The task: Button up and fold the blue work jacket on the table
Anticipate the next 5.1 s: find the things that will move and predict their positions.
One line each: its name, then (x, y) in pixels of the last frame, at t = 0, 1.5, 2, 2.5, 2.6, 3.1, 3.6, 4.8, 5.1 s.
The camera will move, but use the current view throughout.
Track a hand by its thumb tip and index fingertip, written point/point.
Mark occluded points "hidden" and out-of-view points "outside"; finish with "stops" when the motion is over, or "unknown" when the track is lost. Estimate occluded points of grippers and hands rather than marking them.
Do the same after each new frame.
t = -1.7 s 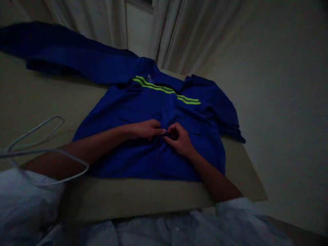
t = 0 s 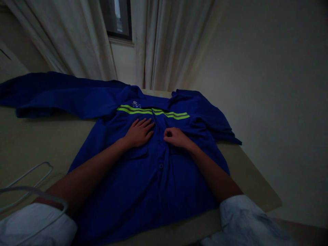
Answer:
blue work jacket with reflective stripes: (158, 150) (164, 150) (153, 145) (154, 147) (154, 148) (154, 145) (155, 146) (153, 143) (146, 132)
left hand: (153, 132)/(155, 123) (123, 61)/(117, 55) unknown
right hand: (165, 138)/(165, 139) (151, 135)/(151, 121) (188, 97)/(187, 102) (198, 106)/(206, 102) (214, 109)/(222, 107) (226, 127)/(231, 132) (246, 110)/(252, 104) (179, 100)/(183, 97) (180, 92)/(188, 87)

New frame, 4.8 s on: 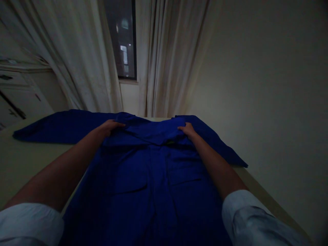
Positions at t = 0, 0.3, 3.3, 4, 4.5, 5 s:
blue work jacket with reflective stripes: (156, 171) (149, 159) (217, 122) (217, 153) stops
blue work jacket with reflective stripes: (69, 127) (69, 127) (69, 127) (81, 134) (144, 183) (148, 217)
left hand: (128, 123)/(122, 123) (119, 122)/(107, 114) (194, 176)/(189, 164) (131, 140)/(132, 139) (106, 143)/(107, 142) (106, 166)/(103, 154)
right hand: (177, 126)/(181, 123) (178, 119)/(184, 114) (185, 115)/(195, 110) (174, 135)/(172, 136) (190, 139)/(193, 126) (209, 143)/(202, 136)

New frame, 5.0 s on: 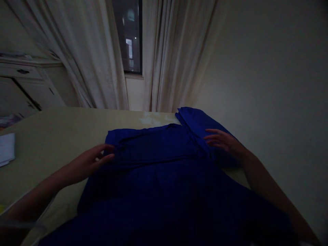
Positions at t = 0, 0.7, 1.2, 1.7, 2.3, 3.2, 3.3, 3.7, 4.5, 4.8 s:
blue work jacket with reflective stripes: (156, 184) (145, 167) (152, 166) (146, 166) (146, 163) (143, 169) (142, 169) (140, 167) (145, 167) (152, 163)
left hand: (115, 153)/(112, 143) (129, 124)/(130, 119) (151, 134)/(151, 131) (78, 106)/(76, 111) (146, 141)/(149, 137) (164, 161)/(164, 149) (167, 167)/(166, 153) (188, 206)/(185, 180) (174, 182)/(174, 182) (148, 128)/(152, 125)
right hand: (212, 137)/(206, 130) (146, 132)/(152, 119) (240, 110)/(256, 111) (172, 118)/(177, 115) (152, 103)/(153, 96) (152, 130)/(150, 124) (152, 129)/(152, 123) (153, 127)/(152, 123) (155, 125)/(153, 122) (155, 125)/(154, 125)

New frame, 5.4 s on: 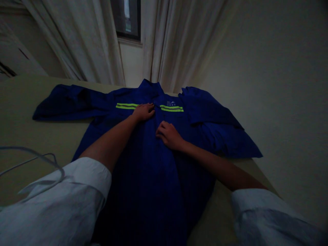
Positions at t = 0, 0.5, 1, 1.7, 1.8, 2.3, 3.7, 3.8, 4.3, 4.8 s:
blue work jacket with reflective stripes: (149, 154) (149, 155) (150, 161) (148, 163) (148, 164) (148, 162) (146, 148) (146, 148) (145, 156) (143, 152)
left hand: (154, 111)/(155, 106) (156, 110)/(157, 107) (167, 228)/(171, 215) (152, 204)/(161, 197) (154, 218)/(163, 210) (135, 157)/(135, 140) (133, 143)/(133, 127) (133, 143)/(132, 127) (132, 141)/(131, 127) (142, 226)/(147, 201)
right hand: (157, 135)/(157, 135) (173, 244)/(172, 242) (177, 215)/(177, 217) (179, 238)/(172, 243) outside/(175, 245) (163, 195)/(163, 167) (157, 89)/(158, 86) (158, 92)/(158, 90) (139, 108)/(139, 99) outside/(149, 215)

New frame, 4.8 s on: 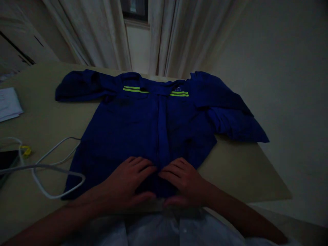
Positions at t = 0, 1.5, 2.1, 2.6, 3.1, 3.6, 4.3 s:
blue work jacket with reflective stripes: (153, 130) (153, 137) stops
left hand: (153, 183)/(156, 167) (150, 183)/(158, 177) (154, 184)/(159, 182) (155, 185)/(159, 184) (157, 186)/(158, 184) (153, 187)/(158, 188) (149, 206)/(155, 203)
right hand: (161, 206)/(158, 177) (163, 187)/(160, 178) (164, 186)/(162, 183) (163, 188)/(163, 188) (163, 186)/(164, 183) (162, 190)/(161, 189) (160, 191)/(163, 189)

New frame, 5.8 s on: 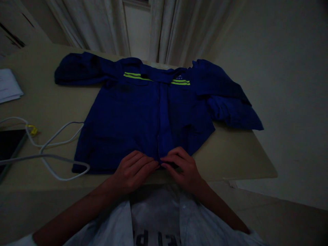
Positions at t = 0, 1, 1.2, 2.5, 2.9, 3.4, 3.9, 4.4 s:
left hand: (153, 168)/(158, 164) (152, 171)/(159, 167) (153, 173)/(159, 170) (155, 177)/(160, 171) (156, 177)/(161, 173) (154, 173)/(159, 171) (155, 170)/(158, 170) (151, 155)/(161, 154)
right hand: (163, 164)/(160, 159) (165, 165)/(161, 166) (163, 169)/(157, 158) (162, 167)/(165, 166) (162, 165)/(166, 167) (158, 165)/(164, 167) (156, 162)/(164, 164) (157, 158)/(166, 163)

